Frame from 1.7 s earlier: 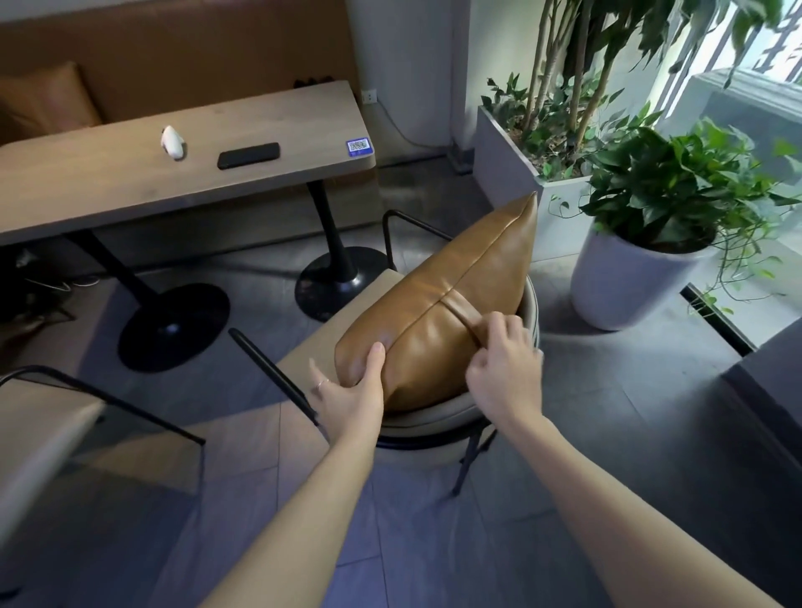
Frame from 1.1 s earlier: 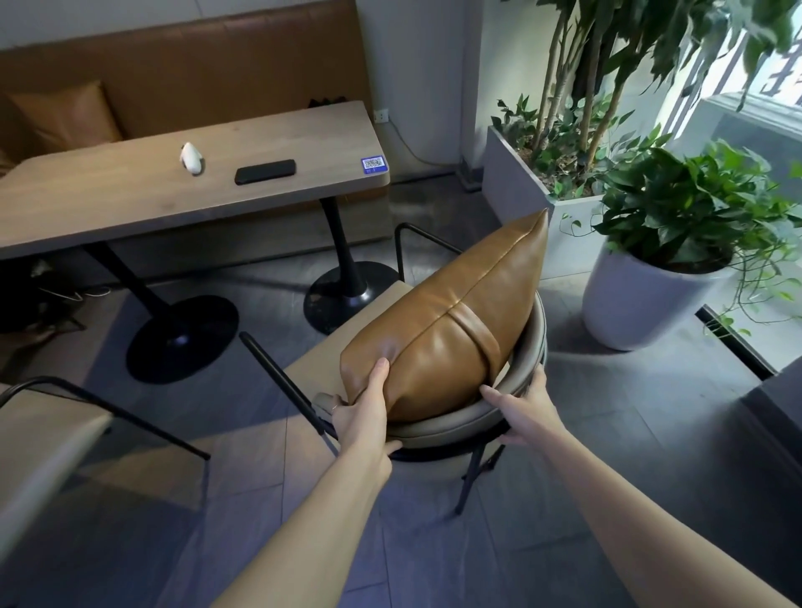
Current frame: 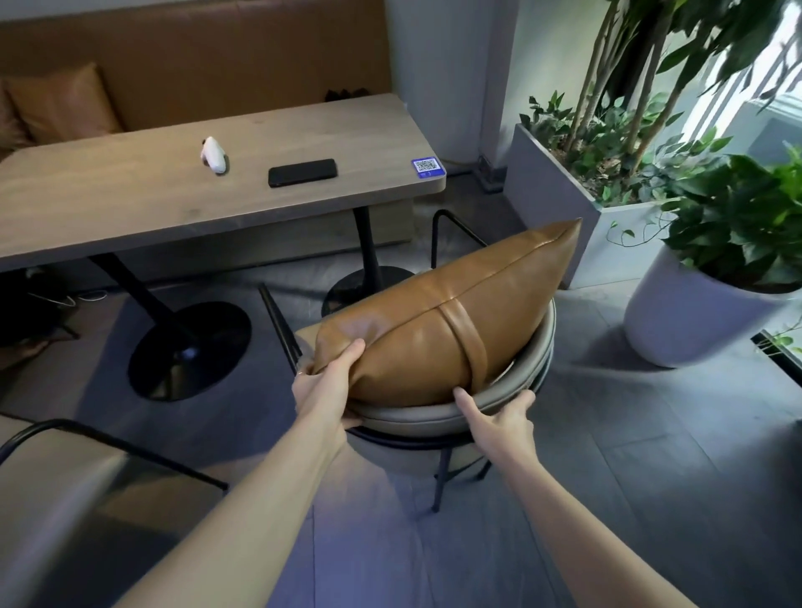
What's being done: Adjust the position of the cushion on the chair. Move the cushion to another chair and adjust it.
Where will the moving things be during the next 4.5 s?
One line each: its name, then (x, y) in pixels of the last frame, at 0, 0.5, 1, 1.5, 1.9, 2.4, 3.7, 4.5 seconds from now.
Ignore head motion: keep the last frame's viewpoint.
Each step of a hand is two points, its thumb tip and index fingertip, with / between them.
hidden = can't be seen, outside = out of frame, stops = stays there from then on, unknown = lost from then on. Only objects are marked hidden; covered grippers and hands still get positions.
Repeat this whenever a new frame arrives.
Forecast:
brown leather cushion: (449, 321) (377, 299) (350, 288) (352, 277) (344, 283) (333, 295) (360, 296) (320, 340)
beige chair with black frame: (424, 395) (379, 371) (359, 359) (362, 362) (362, 362) (360, 372) (353, 352) (353, 352)
left hand: (368, 336)/(325, 356) (296, 293)/(256, 312) (268, 274)/(229, 295) (347, 287)/(325, 215) (432, 303)/(395, 222) (428, 293)/(385, 238) (367, 239)/(356, 253) unknown
right hand: (454, 385)/(503, 400) (377, 358)/(419, 384) (336, 343)/(376, 371) (422, 329)/(451, 346) (422, 317)/(464, 304) (427, 319)/(469, 304) (429, 268)/(433, 274) unknown

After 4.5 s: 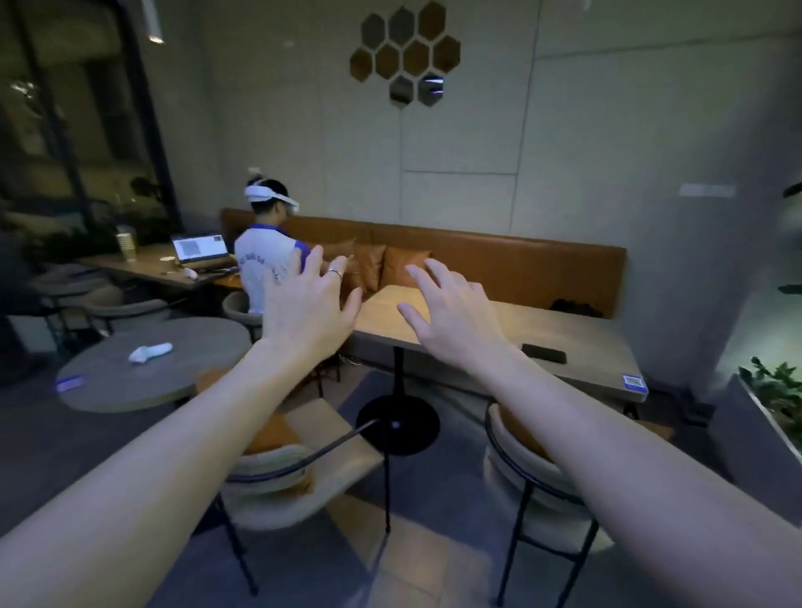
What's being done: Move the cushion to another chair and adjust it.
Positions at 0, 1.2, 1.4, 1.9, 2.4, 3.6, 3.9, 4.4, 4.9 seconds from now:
tan leather cushion: (251, 420) (251, 420) (238, 419) (246, 433) (252, 443) (348, 412) (354, 414) (367, 405) (371, 402)
beige chair with black frame: (294, 470) (294, 470) (294, 470) (311, 483) (309, 488) (366, 463) (373, 465) (389, 459) (392, 457)
left hand: (349, 287)/(329, 255) (212, 374)/(203, 376) (220, 388)/(211, 399) (228, 390)/(199, 403) (230, 393)/(201, 416) (311, 378)/(287, 396) (300, 362)/(289, 382) (312, 361)/(304, 378) (314, 362)/(305, 378)
right hand: (394, 302)/(402, 267) (236, 382)/(252, 370) (239, 403)/(257, 404) (277, 423)/(291, 435) (286, 448)/(322, 463) (321, 414)/(354, 433) (316, 419)/(342, 440) (331, 411)/(353, 425) (333, 409)/(357, 421)

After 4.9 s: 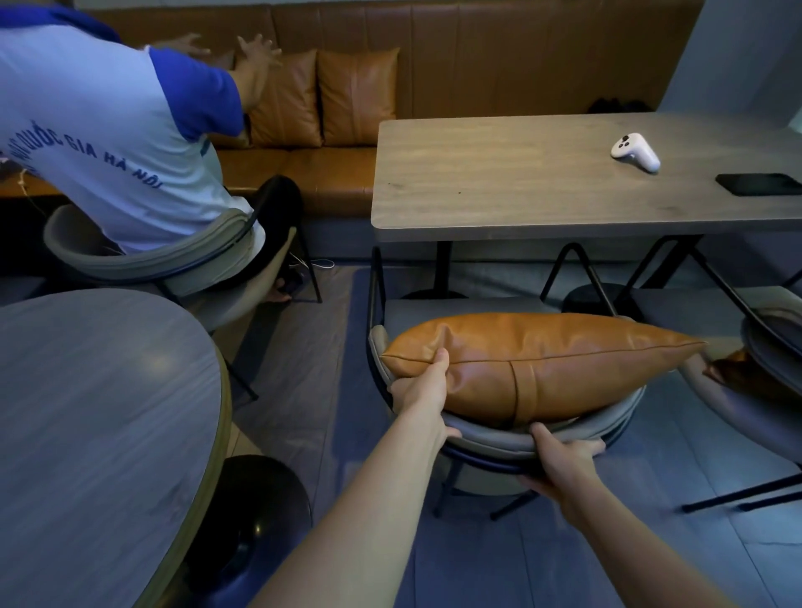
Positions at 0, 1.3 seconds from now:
right hand: (528, 430)/(583, 433) (517, 458)/(524, 450)

